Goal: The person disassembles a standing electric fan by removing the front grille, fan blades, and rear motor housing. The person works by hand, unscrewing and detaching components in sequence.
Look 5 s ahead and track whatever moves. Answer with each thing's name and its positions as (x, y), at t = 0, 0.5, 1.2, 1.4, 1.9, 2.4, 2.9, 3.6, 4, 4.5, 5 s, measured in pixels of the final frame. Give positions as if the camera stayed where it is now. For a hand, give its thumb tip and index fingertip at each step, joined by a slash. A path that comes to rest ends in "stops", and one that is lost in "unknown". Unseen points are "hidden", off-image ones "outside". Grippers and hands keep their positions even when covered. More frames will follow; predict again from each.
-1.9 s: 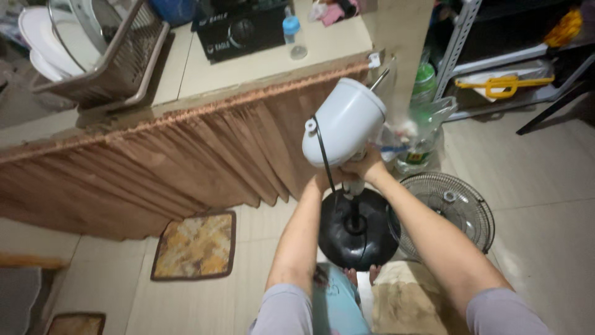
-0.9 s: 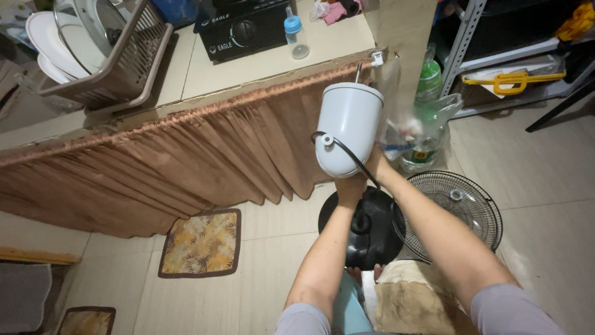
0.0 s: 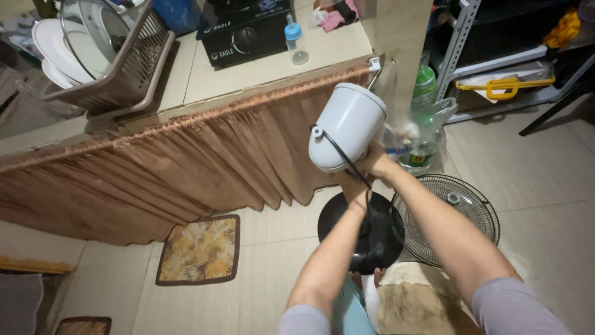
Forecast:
left hand: (368, 170)/(350, 165) (358, 164)/(350, 156) (369, 172)/(350, 146) (365, 173)/(353, 149) (357, 168)/(348, 148) (369, 167)/(348, 150) (360, 165)/(357, 147) (364, 171)/(360, 172) (359, 168)/(358, 153) (362, 164)/(345, 151) (365, 161)/(347, 153)
right hand: (351, 165)/(354, 145) (339, 151)/(362, 136) (343, 157)/(353, 139) (342, 155)/(358, 137) (339, 155)/(358, 139) (347, 162)/(352, 144) (345, 158)/(360, 136) (350, 161)/(357, 141) (343, 152)/(358, 137) (346, 160)/(350, 144) (346, 167)/(349, 151)

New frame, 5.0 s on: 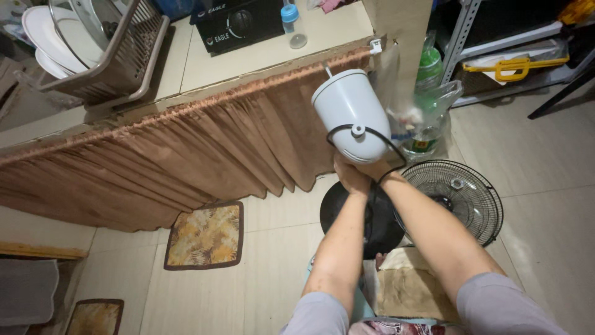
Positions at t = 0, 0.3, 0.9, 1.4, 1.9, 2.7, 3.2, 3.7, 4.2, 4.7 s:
standing fan with white motor head: (352, 118) (353, 117) (354, 115) (353, 116) (353, 114) (348, 119) (348, 120) (345, 119) (341, 115) (339, 112)
left hand: (364, 151)/(345, 143) (365, 158)/(342, 148) (364, 160)/(358, 161) (361, 161)/(348, 144) (357, 161)/(352, 142) (355, 156)/(351, 141) (370, 158)/(361, 150) (357, 153)/(355, 148) (370, 158)/(357, 144) (357, 161)/(351, 146)
right hand: (345, 157)/(347, 140) (346, 158)/(346, 142) (353, 160)/(352, 145) (357, 153)/(354, 141) (352, 155)/(349, 143) (360, 136)/(351, 130) (352, 145)/(353, 133) (348, 142)/(357, 124) (347, 149)/(356, 124) (344, 143)/(362, 127)

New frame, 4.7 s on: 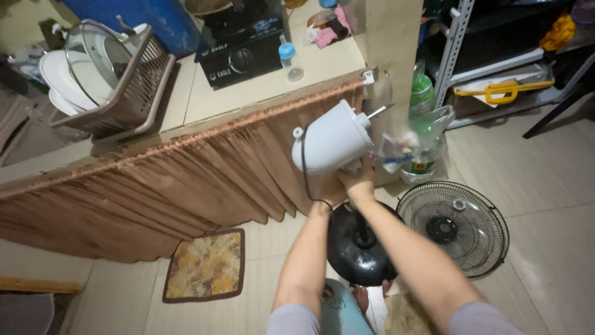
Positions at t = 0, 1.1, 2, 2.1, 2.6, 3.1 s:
standing fan with white motor head: (332, 141) (328, 136) (347, 132) (346, 132) (346, 141) (344, 133)
left hand: (351, 187)/(344, 172) (360, 172)/(340, 160) (356, 175)/(352, 166) (358, 175)/(354, 168) (357, 182)/(346, 166) (370, 215)/(358, 197)
right hand: (337, 170)/(353, 154) (334, 167)/(342, 150) (333, 163)/(349, 152) (333, 164)/(351, 149) (332, 173)/(349, 162) (372, 228)/(373, 215)

